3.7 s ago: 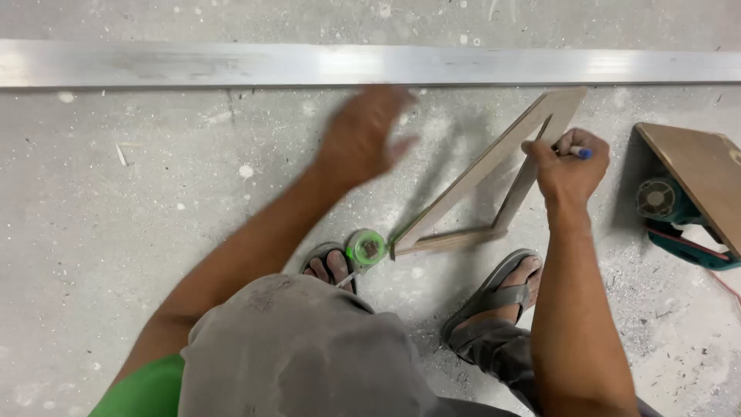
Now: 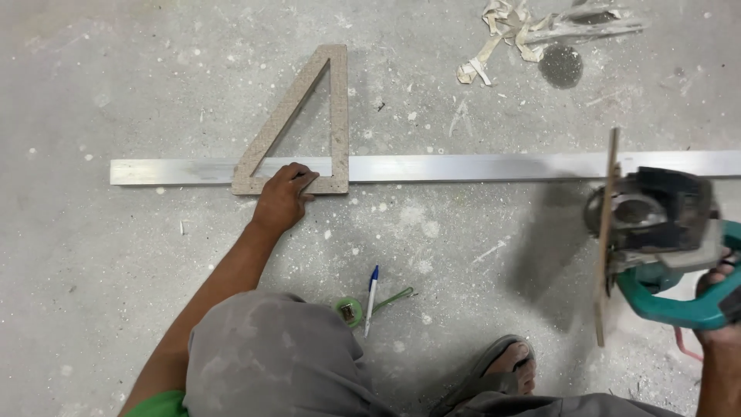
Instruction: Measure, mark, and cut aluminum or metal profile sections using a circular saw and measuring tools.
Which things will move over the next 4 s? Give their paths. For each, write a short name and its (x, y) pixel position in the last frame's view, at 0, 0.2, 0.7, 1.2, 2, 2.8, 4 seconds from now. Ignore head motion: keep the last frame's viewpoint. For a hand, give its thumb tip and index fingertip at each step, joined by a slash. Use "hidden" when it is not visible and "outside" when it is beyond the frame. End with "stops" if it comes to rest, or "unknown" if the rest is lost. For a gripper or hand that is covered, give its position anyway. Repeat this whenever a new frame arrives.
triangular set square: (307, 133) (306, 133) (309, 130) (309, 128) (312, 119) (311, 114) (324, 140)
teal circular saw with wooden base: (654, 241) (613, 237) (606, 240) (605, 234) (541, 273) (388, 217) (423, 184)
left hand: (312, 200)/(316, 176) (314, 199)/(317, 176) (315, 197)/(318, 174) (312, 195)/(317, 170) (335, 185)/(347, 148) (333, 182)/(344, 144) (330, 153)/(330, 137)
right hand: outside (695, 251)/(677, 236) (690, 230)/(658, 234) (691, 218)/(660, 225) (608, 276)/(608, 254) (412, 232)/(416, 211) (372, 190)/(398, 179)

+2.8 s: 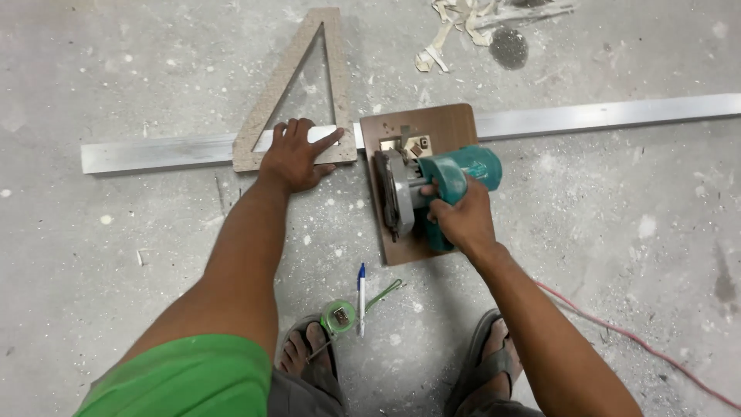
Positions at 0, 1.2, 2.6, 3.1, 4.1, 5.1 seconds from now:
triangular set square: (304, 102) (302, 135) (284, 160) (291, 139) (300, 120) (307, 133)
teal circular saw with wooden base: (428, 185) (553, 201) (497, 168) (485, 138) (654, 233) (585, 296)
left hand: (333, 172)/(341, 131) (310, 148)/(309, 132) (296, 183)/(299, 154) (316, 207)/(320, 174) (336, 185)/(340, 148) (336, 183)/(346, 146)
right hand: (435, 203)/(435, 184) (391, 168)/(409, 157) (372, 131)/(385, 121) (374, 103)/(388, 92) (671, 266)/(661, 255) (367, 280)/(374, 279)

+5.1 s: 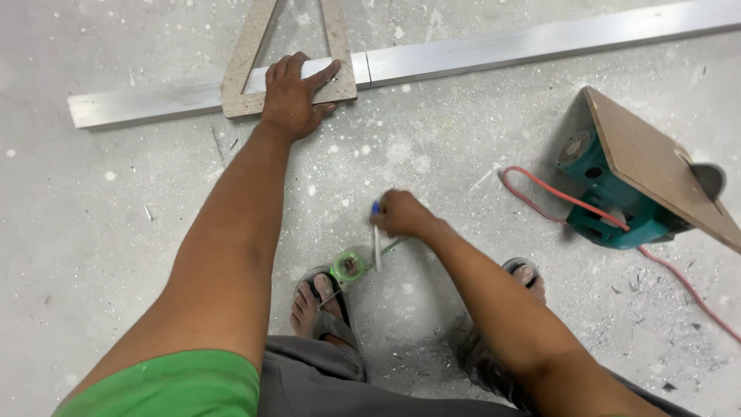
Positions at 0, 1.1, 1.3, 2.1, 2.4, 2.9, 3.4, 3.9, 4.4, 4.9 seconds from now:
white pen with blue cap: (376, 235) (362, 56) (370, 68) (372, 78) (394, 60) (417, 48) (405, 67) (395, 67) (388, 69) (372, 73)
long aluminum tube: (492, 50) (492, 50) (492, 50) (492, 50) (492, 50) (479, 63) (477, 68) stops
left hand: (333, 109)/(338, 64) (336, 116)/(343, 70) (337, 115)/(344, 70) (337, 115)/(344, 68) (315, 102)/(304, 54) (295, 99)/(296, 81) (331, 130)/(325, 95) stops
right hand: (374, 212)/(382, 211) (379, 74)/(376, 68) (385, 83)/(381, 78) (378, 87)/(379, 90) (396, 73)/(398, 76) (405, 63)/(422, 69) (397, 77)/(388, 74) (390, 76)/(378, 74) (379, 82)/(370, 75) (366, 88)/(362, 85)

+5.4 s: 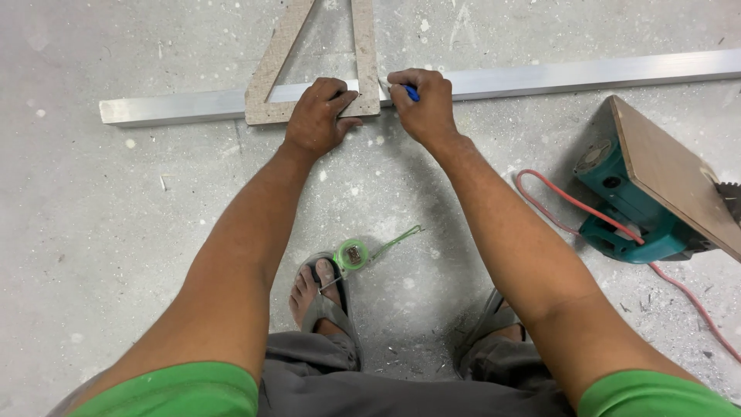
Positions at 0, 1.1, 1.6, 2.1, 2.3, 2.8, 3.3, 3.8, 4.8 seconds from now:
triangular set square: (325, 58) (325, 57) (309, 33) (300, 59) (308, 61) (297, 43) (311, 46) (317, 49) (318, 51)
white pen with blue cap: (402, 89) (410, 108) (425, 114) (414, 107) (413, 107) (414, 104) (432, 106) (422, 103) (412, 99)
long aluminum tube: (509, 80) (509, 80) (529, 56) (523, 82) (522, 83) (520, 77) (532, 69) (502, 76) (502, 76)
left hand: (359, 127)/(355, 95) (359, 126)/(354, 91) (318, 86)/(322, 56) (352, 140)/(323, 96) (354, 135)/(329, 99) (314, 102)/(322, 74) (345, 120)/(338, 86) (343, 116)/(344, 84) (344, 116)/(344, 87)
right hand: (395, 86)/(391, 79) (397, 116)/(399, 125) (405, 121)/(407, 128) (401, 105)/(407, 112) (402, 102)/(406, 108) (400, 104)/(403, 107) (416, 102)/(416, 106) (414, 100)/(411, 101) (409, 95)/(404, 89)

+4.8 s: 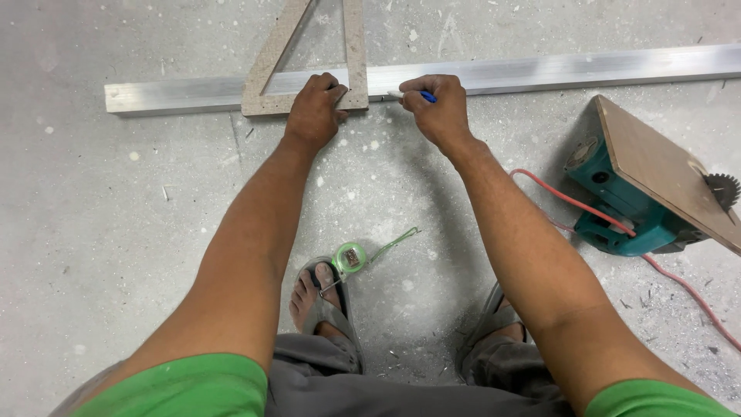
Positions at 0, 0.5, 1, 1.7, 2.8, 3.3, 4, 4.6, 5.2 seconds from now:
triangular set square: (320, 53) (312, 53) (301, 53) (303, 57) (254, 66) (262, 55) (270, 53) (316, 87) (382, 135)
teal circular saw with wooden base: (646, 181) (646, 181) (646, 181) (646, 181) (626, 141) (406, 148) (364, 128) (461, 96) (454, 85)
white pen with blue cap: (412, 96) (403, 90) (383, 84) (390, 198) (382, 230) stops
left hand: (344, 118)/(345, 89) (344, 119)/(343, 89) (343, 121)/(343, 92) (340, 123)/(336, 93) (330, 124)/(334, 70) (341, 126)/(337, 76) (348, 128)/(348, 78) unknown
right hand: (408, 95)/(404, 90) (397, 91)/(394, 84) (375, 84)/(376, 76) (385, 173)/(401, 177) (659, 194)/(660, 184) (463, 154)/(471, 118) (415, 160)/(419, 132) (400, 121)/(424, 94) (387, 92)/(405, 63)

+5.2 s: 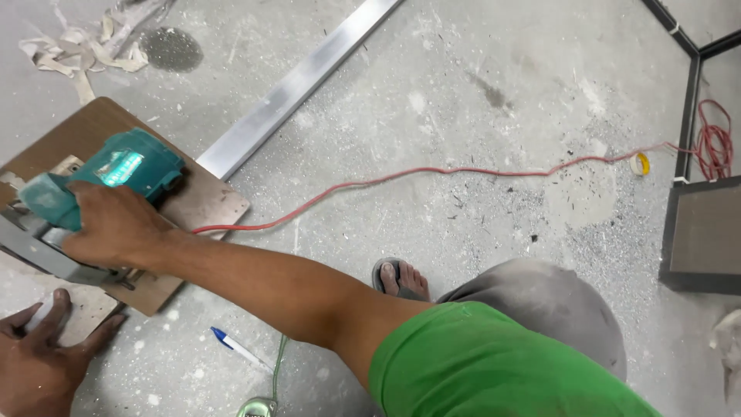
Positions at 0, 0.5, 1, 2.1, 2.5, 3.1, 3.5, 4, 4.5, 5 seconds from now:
triangular set square: (52, 301) outside outside outside stops
teal circular saw with wooden base: (104, 203) (228, 143) (380, 126) (363, 224) stops
long aluminum tube: (289, 93) (289, 93) (289, 93) (289, 93) (289, 93) (289, 93) (216, 170) (253, 195) (255, 196) (248, 196)
left hand: (104, 336)/(96, 308) (91, 325)/(28, 294) (7, 370)/outside outside outside outside outside outside outside outside
right hand: (76, 242)/(76, 205) (303, 123)/(289, 103) (407, 139)/(394, 135) (180, 216)/(171, 196) (264, 233)/(252, 217) (192, 258)/(163, 245) (221, 218)/(187, 196) (260, 207)/(243, 204) (261, 208)/(245, 201) (259, 208)/(236, 199)

